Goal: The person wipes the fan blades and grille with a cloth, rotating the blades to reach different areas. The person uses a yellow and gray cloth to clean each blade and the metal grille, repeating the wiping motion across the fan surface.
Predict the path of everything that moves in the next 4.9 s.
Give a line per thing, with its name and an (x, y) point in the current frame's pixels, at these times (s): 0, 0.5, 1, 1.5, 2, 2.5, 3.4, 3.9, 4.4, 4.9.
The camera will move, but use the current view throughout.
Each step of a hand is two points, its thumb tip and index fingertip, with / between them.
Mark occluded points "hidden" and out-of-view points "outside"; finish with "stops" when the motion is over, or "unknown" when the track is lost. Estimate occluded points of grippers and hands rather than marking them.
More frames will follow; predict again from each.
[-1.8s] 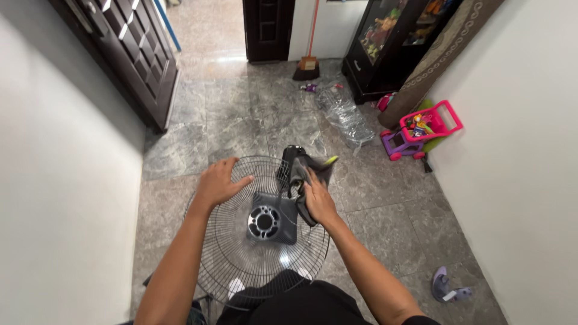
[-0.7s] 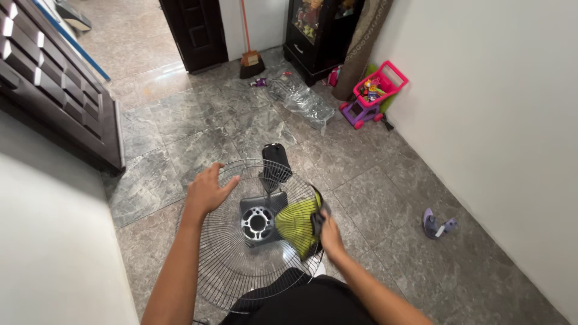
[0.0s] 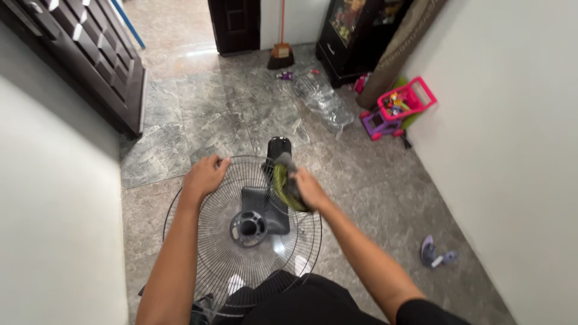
round wire fan grille: (244, 233) (261, 237) (260, 235) (253, 233) (247, 231) (245, 236) stops
yellow and gray cloth: (287, 183) (283, 160) (279, 173) (275, 178) (271, 183) (274, 185) (269, 169) (263, 168) (271, 168) (266, 183)
left hand: (228, 158)/(220, 161) (236, 161)/(229, 162) (234, 156)/(229, 161) (229, 152)/(227, 161) (226, 155)/(223, 159) (230, 156)/(222, 163) (231, 158)/(221, 163) (236, 171)/(216, 165) (231, 166)/(213, 161) (228, 163)/(214, 163)
right hand: (292, 176)/(289, 172) (258, 190)/(251, 165) (256, 189)/(247, 164) (250, 194)/(241, 168) (245, 199)/(238, 174) (261, 196)/(259, 179) (265, 160)/(264, 149) (267, 174)/(267, 159) (260, 193)/(256, 171) (255, 223)/(244, 198)

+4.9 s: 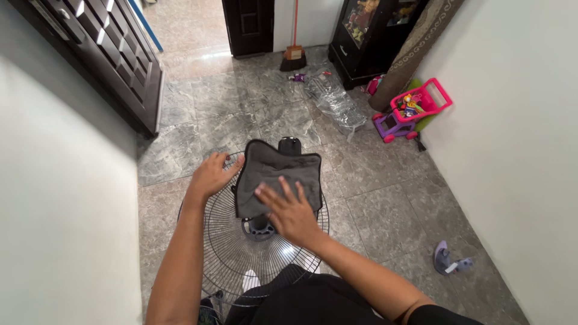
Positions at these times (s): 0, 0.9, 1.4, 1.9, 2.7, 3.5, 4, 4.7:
round wire fan grille: (255, 228) (246, 220) (247, 220) (249, 225) (258, 220) (256, 219) (253, 220) (251, 225)
yellow and gray cloth: (278, 178) (298, 168) (299, 180) (313, 171) (278, 170) (284, 154) (288, 151) (290, 174)
left hand: (242, 157)/(227, 157) (237, 167)/(213, 158) (216, 154)/(199, 162) (245, 152)/(236, 149) (255, 147)/(249, 143) (253, 145)/(250, 143) (255, 151)/(245, 147) (250, 153)/(240, 150)
right hand: (266, 216)/(256, 192) (307, 175)/(303, 174) (308, 164)/(298, 168) (303, 182)/(304, 159) (273, 191)/(274, 177) (285, 166)/(284, 155) (287, 159)/(287, 155) (291, 195)/(288, 185)

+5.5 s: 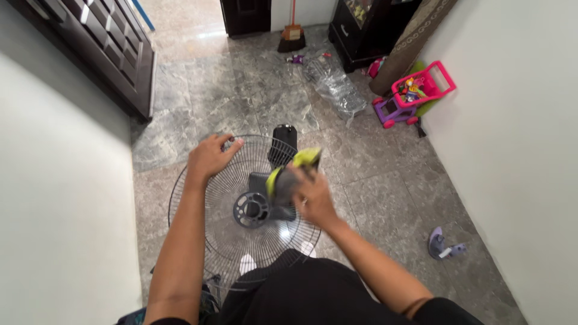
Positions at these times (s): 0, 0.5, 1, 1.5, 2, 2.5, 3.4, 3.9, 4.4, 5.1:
round wire fan grille: (247, 212) (246, 213) (245, 214) (243, 215) (242, 212) (244, 211) (231, 217) (220, 220) (237, 219) (237, 215)
yellow and gray cloth: (292, 177) (288, 193) (290, 198) (280, 214) (269, 215) (264, 218) (287, 207) (286, 210) (283, 162) (292, 171)
left hand: (241, 142)/(229, 138) (241, 142)/(230, 139) (240, 143)/(230, 140) (236, 144)/(226, 143) (233, 144)/(224, 143) (234, 145)/(226, 143) (207, 156)/(198, 155) (181, 163)/(173, 165) (213, 148)/(200, 149) (233, 143)/(224, 141)
right hand: (292, 195)/(291, 191) (295, 208)/(294, 204) (293, 214)/(288, 208) (286, 231)/(279, 224) (275, 246)/(264, 238) (268, 254)/(259, 251) (290, 230)/(289, 233) (293, 198)/(292, 191) (285, 151)/(280, 154) (286, 195)/(282, 181)

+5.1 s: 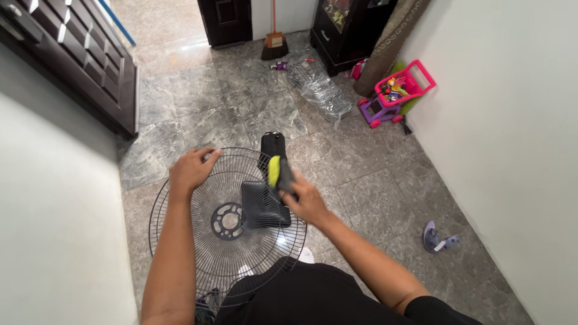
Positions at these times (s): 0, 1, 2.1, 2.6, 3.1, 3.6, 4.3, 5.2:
round wire fan grille: (228, 224) (224, 227) (207, 143) (271, 178) (296, 174) (303, 171) (293, 178) (270, 191)
yellow and gray cloth: (281, 176) (284, 198) (225, 237) (230, 245) (241, 209) (249, 189) (279, 163) (237, 227)
left hand: (220, 153)/(211, 150) (202, 160)/(195, 160) (197, 240)/(182, 191) (210, 231)/(234, 210) (232, 209)/(256, 193) (240, 197)/(267, 185) (240, 216)/(253, 193) (195, 214)/(236, 188)
right hand: (276, 201)/(272, 187) (300, 185)/(292, 190) (237, 273)/(221, 255) (244, 248)/(232, 228) (259, 221)/(254, 211) (267, 198)/(263, 187) (279, 179)/(273, 164) (252, 256)/(228, 235)

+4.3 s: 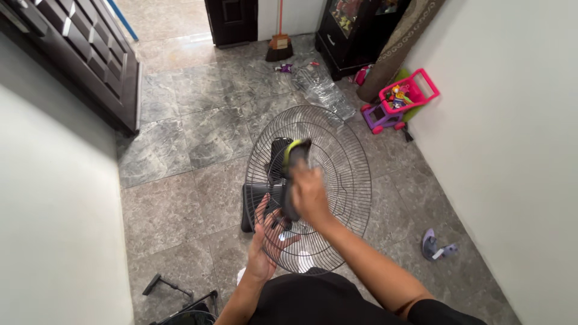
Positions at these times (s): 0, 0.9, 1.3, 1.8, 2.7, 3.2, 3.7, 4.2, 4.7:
round wire fan grille: (308, 188) (285, 200) (304, 195) (299, 197) (308, 210) (297, 207) (295, 208) (269, 212) (267, 209)
yellow and gray cloth: (294, 172) (254, 236) (268, 207) (271, 210) (277, 220) (296, 189) (298, 188) (249, 242) (281, 185)
left hand: (255, 225)/(266, 201) (212, 222)/(250, 196) (247, 236)/(269, 204) (237, 235)/(256, 210) (252, 249)/(259, 217) (248, 249)/(251, 217) (247, 251)/(249, 217) (223, 257)/(243, 235) (224, 254)/(228, 226)
right hand: (294, 188)/(289, 173) (268, 266)/(245, 244) (275, 226)/(265, 209) (283, 219)/(269, 204) (285, 224)/(273, 199) (295, 201)/(292, 192) (287, 203)/(286, 188) (262, 270)/(246, 242) (283, 207)/(273, 195)

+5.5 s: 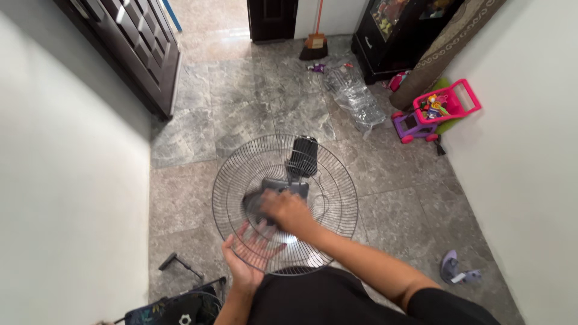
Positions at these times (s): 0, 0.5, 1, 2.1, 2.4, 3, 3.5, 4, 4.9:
yellow and gray cloth: (259, 207) (272, 198) (278, 179) (280, 183) (276, 184) (282, 188) (290, 177) (276, 184) (296, 178)
left hand: (230, 236)/(252, 221) (231, 229)/(249, 217) (231, 222)/(250, 214) (230, 217)/(246, 209) (231, 221)/(244, 215) (234, 223)/(247, 211) (235, 222)/(248, 210) (236, 214)/(247, 199) (240, 212)/(253, 203)
right hand: (275, 215)/(262, 206) (281, 213)/(273, 199) (277, 203)/(277, 185) (270, 201)/(268, 184) (281, 205)/(276, 185) (281, 196)/(277, 190) (288, 198)/(281, 190) (275, 209)/(272, 195) (282, 194)/(276, 183)

